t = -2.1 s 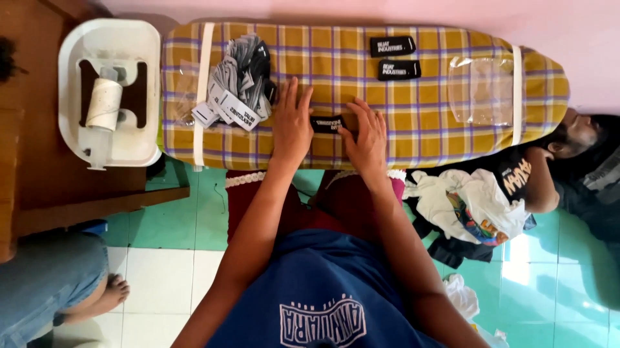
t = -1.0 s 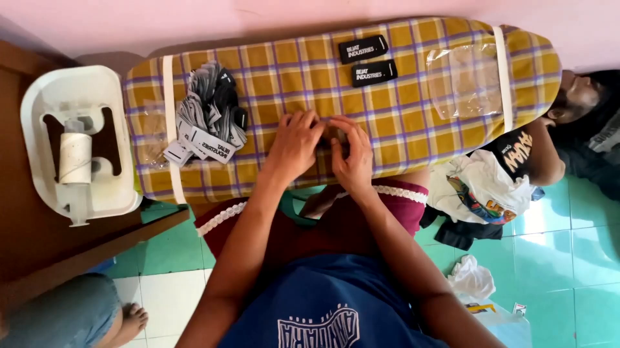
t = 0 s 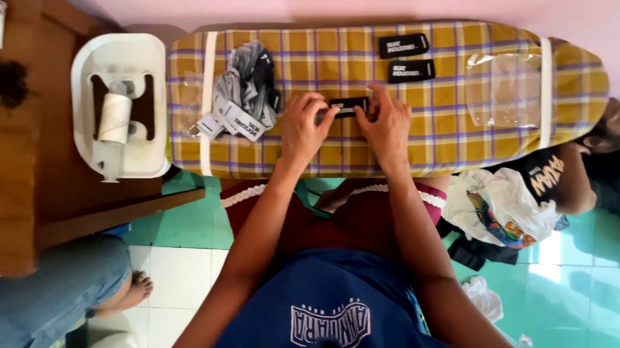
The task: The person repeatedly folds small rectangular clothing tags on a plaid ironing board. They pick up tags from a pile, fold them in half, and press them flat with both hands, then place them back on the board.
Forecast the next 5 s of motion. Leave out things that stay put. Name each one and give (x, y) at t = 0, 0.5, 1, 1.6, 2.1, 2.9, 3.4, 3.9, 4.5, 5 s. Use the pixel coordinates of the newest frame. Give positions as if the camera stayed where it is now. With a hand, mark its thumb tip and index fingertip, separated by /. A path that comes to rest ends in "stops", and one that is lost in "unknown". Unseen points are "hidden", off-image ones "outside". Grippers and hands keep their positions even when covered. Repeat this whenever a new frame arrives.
black clothing tag with white back: (243, 122) (240, 120) (340, 124) (354, 109) (349, 110) (348, 114) stops
left hand: (339, 108)/(325, 111) (256, 138)/(254, 137) (324, 121)/(313, 105) (338, 110)/(340, 111) (334, 112)/(324, 91) (339, 112)/(334, 111) (334, 105)/(341, 100) (335, 111)/(339, 103) (346, 115)/(341, 96) (338, 116)/(337, 107)
right hand: (357, 111)/(368, 89) (367, 105)/(369, 90) (365, 116)/(355, 90) (365, 106)/(372, 95) (363, 101)/(364, 99) (361, 102)/(361, 103) (357, 106)/(361, 102) (347, 117)/(357, 95) (348, 118)/(355, 100) (354, 115)/(355, 109)

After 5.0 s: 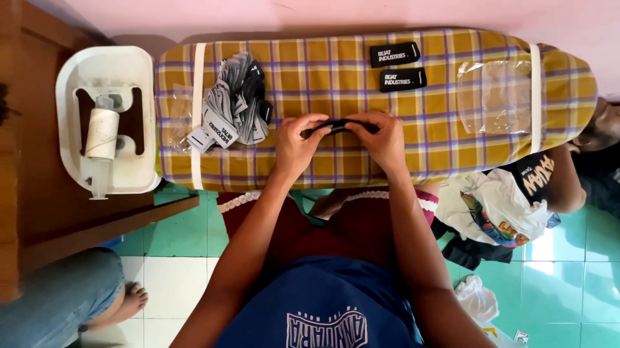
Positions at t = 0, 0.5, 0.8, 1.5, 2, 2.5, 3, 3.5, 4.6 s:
left hand: (330, 127)/(328, 117) (324, 123)/(331, 111) (324, 126)/(329, 114) (323, 129)/(320, 120) (324, 128)/(319, 118) (318, 122)/(316, 123) (321, 124)/(317, 123) (326, 127)/(321, 127) (329, 133)/(328, 132)
right hand: (346, 125)/(347, 119) (347, 120)/(351, 113) (346, 116)/(353, 105) (348, 114)/(349, 106) (340, 128)/(339, 112) (345, 125)/(353, 120) (347, 128)/(355, 103) (337, 134)/(337, 127) (327, 138)/(332, 109)

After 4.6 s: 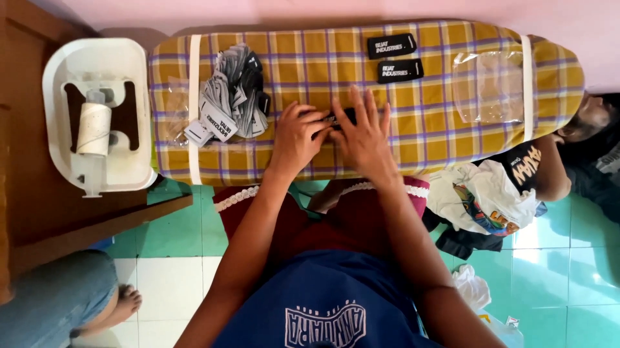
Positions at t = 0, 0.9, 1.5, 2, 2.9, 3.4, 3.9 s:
left hand: (330, 126)/(329, 124) (333, 146)/(332, 117) (333, 145)/(334, 114) (373, 152)/(351, 111) (372, 161)/(343, 116) (344, 155)/(313, 113) (262, 133)/(253, 122)
right hand: (329, 130)/(332, 102) (340, 135)/(349, 107) (340, 140)/(346, 109) (345, 145)/(350, 110) (342, 147)/(350, 110) (341, 141)/(354, 106) (329, 151)/(340, 112)

